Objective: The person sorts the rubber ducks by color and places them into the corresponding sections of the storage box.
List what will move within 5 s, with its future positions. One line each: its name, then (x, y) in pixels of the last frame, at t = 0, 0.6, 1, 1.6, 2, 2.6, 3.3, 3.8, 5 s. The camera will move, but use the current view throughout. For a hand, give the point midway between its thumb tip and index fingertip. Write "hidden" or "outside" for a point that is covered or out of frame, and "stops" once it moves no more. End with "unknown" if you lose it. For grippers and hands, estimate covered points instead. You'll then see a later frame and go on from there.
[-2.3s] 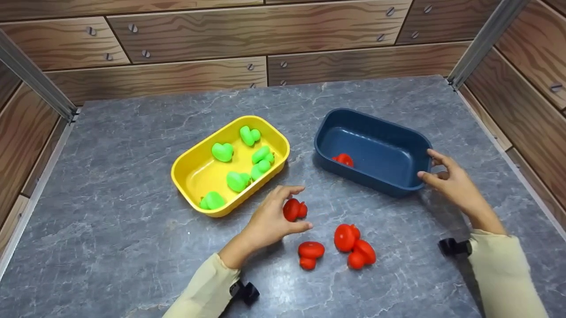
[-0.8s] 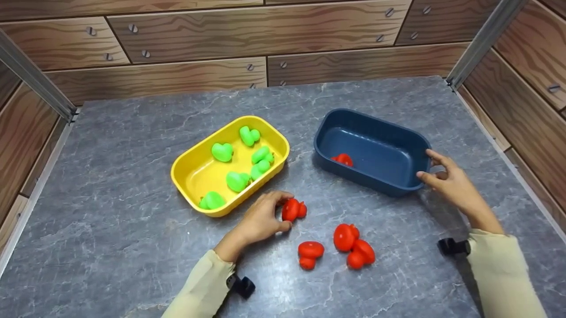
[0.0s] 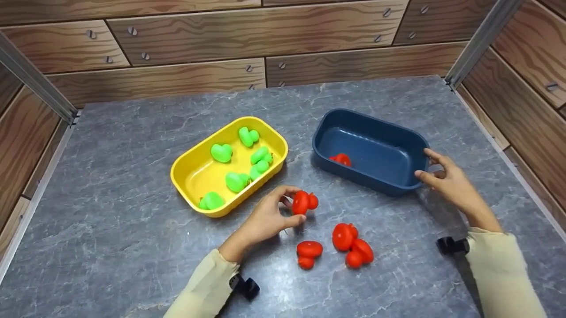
red rubber duck: (304, 202) (320, 187) (343, 175) (374, 168) (384, 165) (397, 168) (388, 165) (388, 172) (404, 157)
left hand: (311, 207) (326, 192) (349, 181) (379, 174) (388, 171) (400, 174) (392, 170) (388, 162) (405, 190)

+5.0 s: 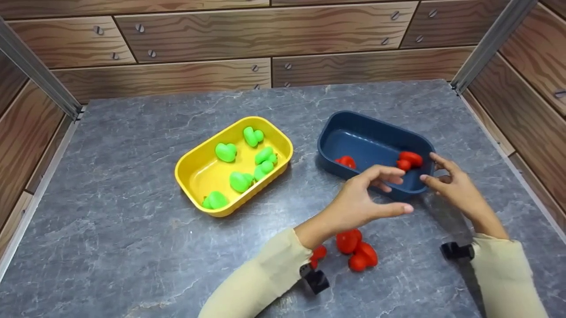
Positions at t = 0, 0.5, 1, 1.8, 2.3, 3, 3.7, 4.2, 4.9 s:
red rubber duck: (317, 255) (317, 255) (317, 255) (317, 255) (317, 255) (313, 255) (313, 255) (319, 249) (331, 229)
left hand: (411, 194) (385, 205) (354, 215) (326, 241) (323, 254) (322, 258) (322, 256) (328, 252) (339, 233)

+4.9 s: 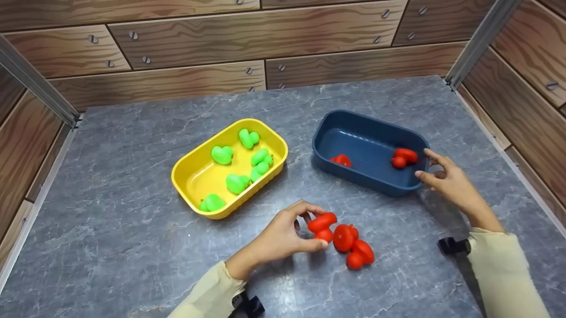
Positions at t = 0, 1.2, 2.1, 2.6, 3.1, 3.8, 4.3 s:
red rubber duck: (323, 227) (347, 189) (371, 166) (374, 161) (378, 163) (390, 164) (378, 151)
left hand: (334, 231) (358, 192) (381, 171) (382, 165) (386, 166) (378, 162) (370, 185)

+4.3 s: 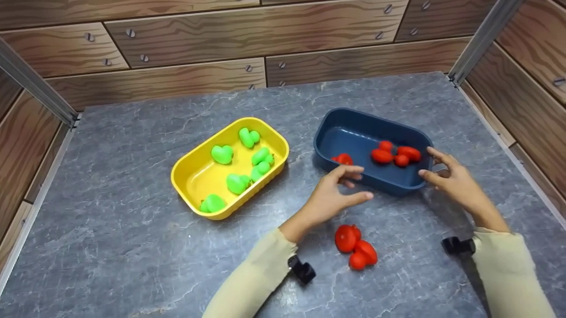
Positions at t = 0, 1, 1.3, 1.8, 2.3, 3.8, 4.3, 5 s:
red rubber duck: (347, 238) (347, 238) (347, 238) (347, 235) (346, 234) (354, 193) (355, 180) (358, 158)
left hand: (373, 185) (358, 233) (358, 240) (358, 240) (356, 237) (359, 198) (362, 184) (366, 164)

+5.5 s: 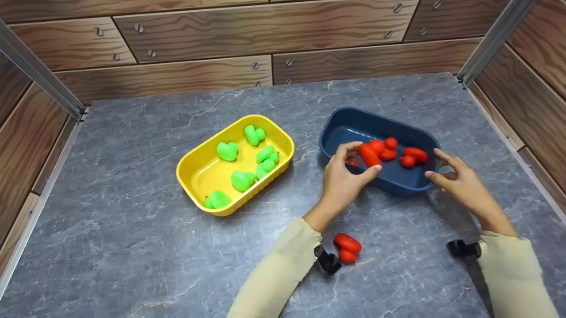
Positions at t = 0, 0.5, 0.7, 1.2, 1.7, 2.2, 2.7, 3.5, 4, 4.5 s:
red rubber duck: (371, 154) (370, 148) (366, 150) (388, 170) stops
left hand: (377, 160) (376, 155) (373, 155) (376, 158) (378, 178) (374, 212) (370, 234) (358, 247) (355, 250) (352, 250)

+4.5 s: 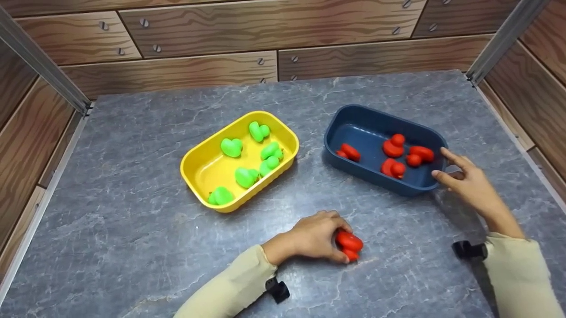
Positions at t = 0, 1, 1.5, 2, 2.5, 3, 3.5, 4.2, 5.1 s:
red rubber duck: (349, 245) (353, 239) (352, 237) (353, 233) (360, 222) (366, 196) (372, 181) (376, 158) (364, 146)
left hand: (356, 249) (360, 244) (360, 240) (360, 237) (368, 227) (376, 201) (382, 185) (386, 164) (372, 152)

